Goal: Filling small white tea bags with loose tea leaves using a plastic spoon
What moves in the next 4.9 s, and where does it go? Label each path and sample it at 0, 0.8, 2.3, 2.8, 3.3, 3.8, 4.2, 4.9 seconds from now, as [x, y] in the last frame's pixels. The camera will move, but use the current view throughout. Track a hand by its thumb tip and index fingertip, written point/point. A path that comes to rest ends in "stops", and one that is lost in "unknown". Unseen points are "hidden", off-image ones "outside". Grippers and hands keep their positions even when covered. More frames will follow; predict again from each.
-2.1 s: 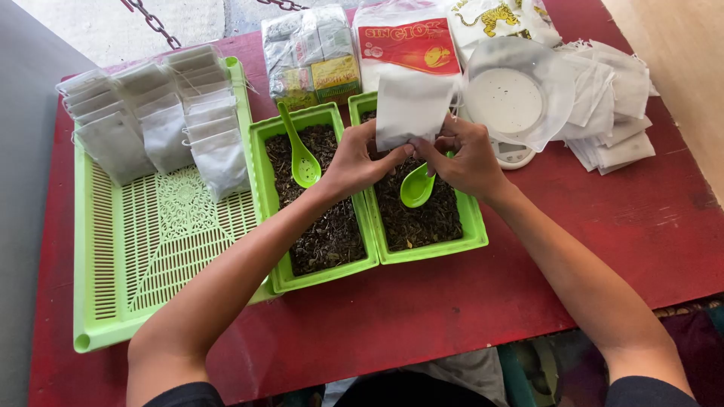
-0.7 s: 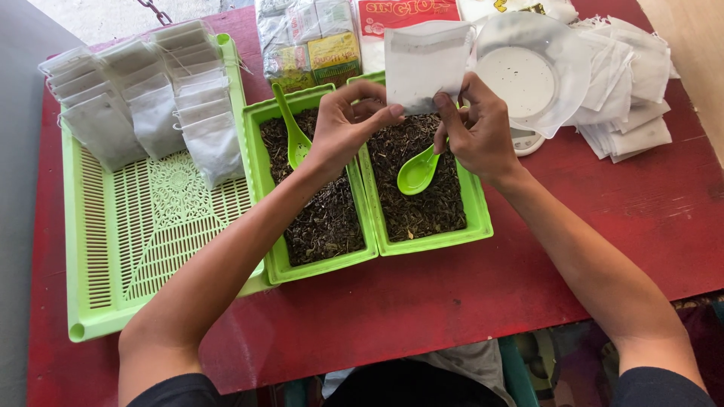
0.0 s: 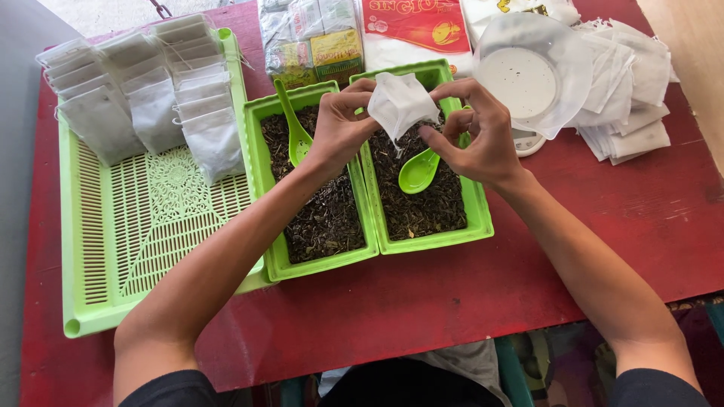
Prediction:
green plastic spoon: [423, 167] [423, 167] [430, 162] [446, 126] [442, 100] [438, 104] [450, 94] [442, 71]
left hand: [398, 114]/[397, 100] [399, 112]/[402, 97] [384, 90]/[391, 86] [382, 89]/[384, 80] [377, 86]/[383, 82] [381, 87]/[387, 81] [383, 88]/[387, 79] [383, 91]/[389, 92]
right hand: [421, 129]/[437, 101] [434, 109]/[442, 108] [428, 136]/[432, 123] [456, 97]/[449, 90] [452, 95]/[450, 89] [445, 99]/[442, 96] [466, 73]/[462, 65] [447, 44]/[439, 40]

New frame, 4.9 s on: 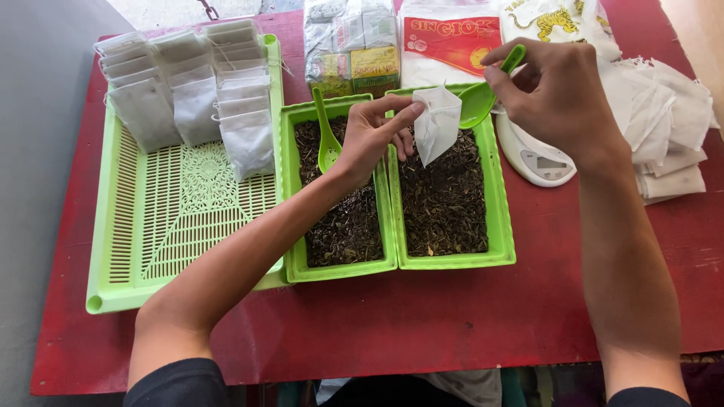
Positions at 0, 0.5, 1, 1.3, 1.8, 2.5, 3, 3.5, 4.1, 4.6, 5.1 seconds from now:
small white tea bag: [436, 122] [435, 112] [423, 108] [424, 107] [426, 112] [412, 105] [403, 98] [404, 100] [423, 105] [414, 102] [409, 92]
green plastic spoon: [481, 96] [477, 113] [469, 114] [469, 113] [469, 111] [465, 112] [465, 112] [458, 114] stops
left hand: [421, 111]/[427, 111] [417, 104]/[424, 101] [409, 96]/[412, 95] [408, 97]/[412, 95] [412, 101]/[417, 99] [401, 88]/[405, 91] [387, 81]/[390, 87] [386, 86]/[391, 90] [403, 92]/[409, 96] [395, 91]/[399, 95] [392, 83]/[395, 81]
right hand: [490, 71]/[483, 67] [490, 89]/[481, 81] [480, 94]/[475, 88] [482, 92]/[478, 91] [479, 92]/[475, 92] [476, 93]/[471, 89] [477, 92]/[474, 90] [469, 92]/[465, 87] stops

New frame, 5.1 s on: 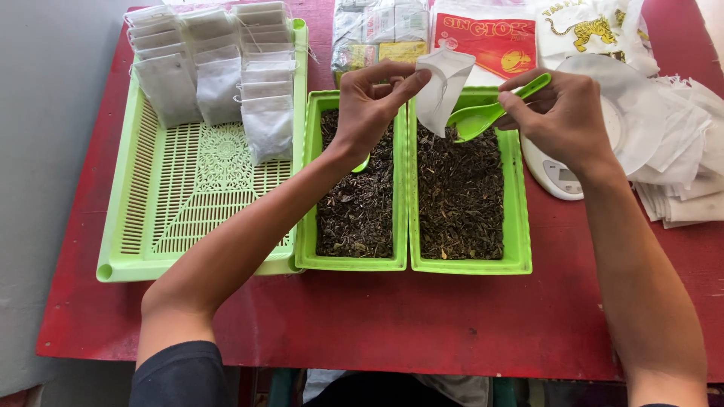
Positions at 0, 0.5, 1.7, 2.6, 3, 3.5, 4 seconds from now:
small white tea bag: [441, 88] [450, 113] [458, 126] [457, 123] [451, 104] [466, 123] [470, 126]
green plastic spoon: [483, 116] [561, 68] [508, 93] [499, 81] [523, 101] [482, 165] [484, 178]
left hand: [425, 77]/[427, 76] [447, 109]/[433, 106] [458, 119]/[458, 106] [448, 109]/[452, 97] [439, 99]/[438, 85] [458, 112]/[463, 98] [458, 117]/[465, 103]
right hand: [500, 97]/[499, 94] [608, 35]/[608, 35] [536, 76]/[538, 73] [518, 85]/[517, 80] [564, 68]/[556, 58] [487, 140]/[482, 133] [488, 143]/[485, 137]

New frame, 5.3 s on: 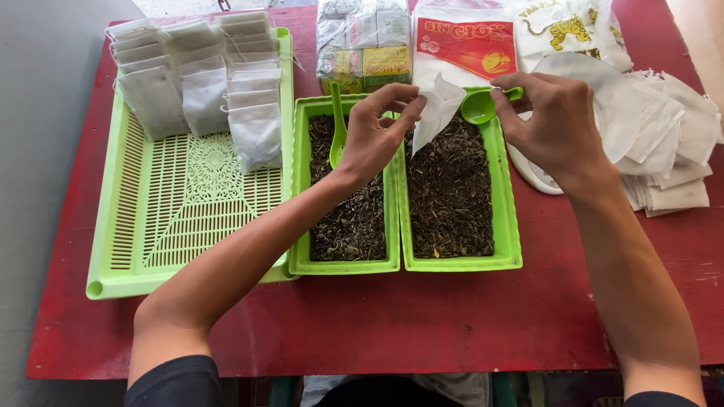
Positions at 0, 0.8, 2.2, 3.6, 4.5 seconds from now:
small white tea bag: [436, 112] [431, 121] [451, 136] [434, 114] [422, 103]
green plastic spoon: [484, 104] [477, 110] [513, 88] [475, 154] [440, 186]
left hand: [424, 105]/[424, 100] [417, 102]/[415, 103] [438, 130]/[438, 127] [423, 105]/[423, 102] [405, 91]/[414, 82]
right hand: [495, 93]/[496, 81] [490, 97]/[488, 95] [546, 63]/[548, 51] [468, 125]/[472, 117] [438, 153]/[441, 154]

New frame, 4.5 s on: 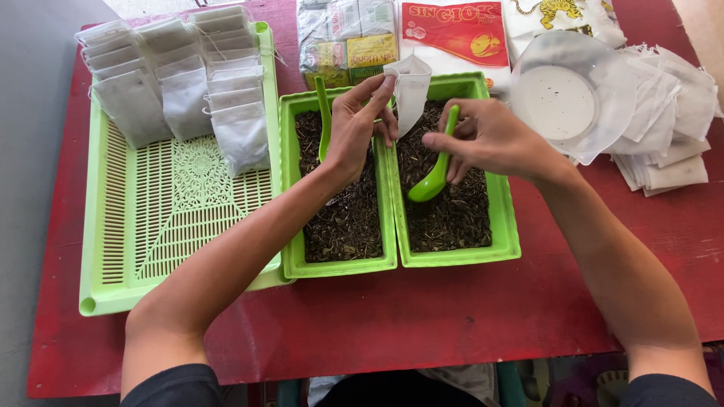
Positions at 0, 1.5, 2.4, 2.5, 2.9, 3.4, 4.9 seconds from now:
small white tea bag: [409, 93] [418, 94] [422, 96] stops
green plastic spoon: [433, 179] [474, 106] [490, 111] [479, 111] [466, 125] [475, 120] [478, 114]
left hand: [390, 81]/[400, 71] [401, 88]/[412, 83] [410, 99]/[414, 94] [411, 98]/[415, 97] [411, 96]/[415, 96] [409, 94]/[412, 97] [413, 96]/[421, 96]
right hand: [429, 144]/[432, 145] [492, 91]/[491, 82] [484, 120]/[484, 82] [482, 127]/[477, 90] [462, 143]/[439, 115] [476, 107]/[477, 82] [492, 89]/[487, 75]

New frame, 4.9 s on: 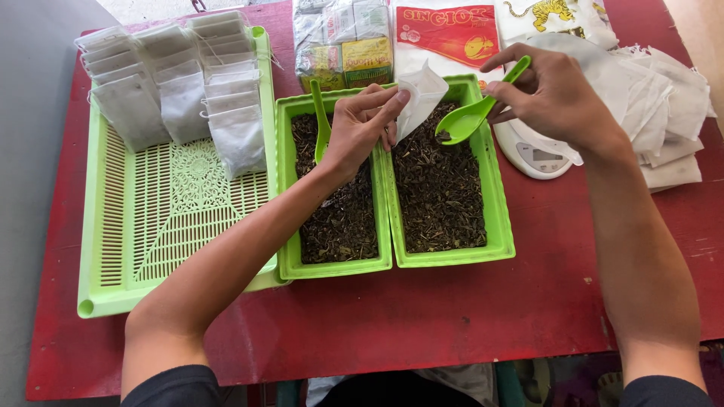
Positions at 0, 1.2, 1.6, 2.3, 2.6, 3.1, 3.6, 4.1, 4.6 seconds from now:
small white tea bag: [419, 98] [419, 114] [412, 96] [405, 93] [404, 92] [406, 92] [406, 93] [407, 95] [420, 105]
green plastic spoon: [471, 115] [460, 73] [481, 97] [444, 108] [445, 115] [446, 124] [432, 140] [445, 130] [522, 64]
left hand: [406, 98]/[414, 98] [408, 107]/[415, 104] [397, 91]/[403, 83] [388, 85]/[392, 92] [389, 86]/[391, 93] [389, 85]/[393, 93] [390, 87]/[392, 93] [391, 88]/[395, 92] [406, 105]/[411, 100]
right hand: [484, 90]/[479, 77] [484, 78]/[483, 65] [508, 67]/[507, 65] [457, 98]/[453, 81] [459, 103]/[455, 87] [462, 108]/[456, 96] [442, 123]/[437, 110] [460, 108]/[452, 98] [560, 26]/[560, 21]

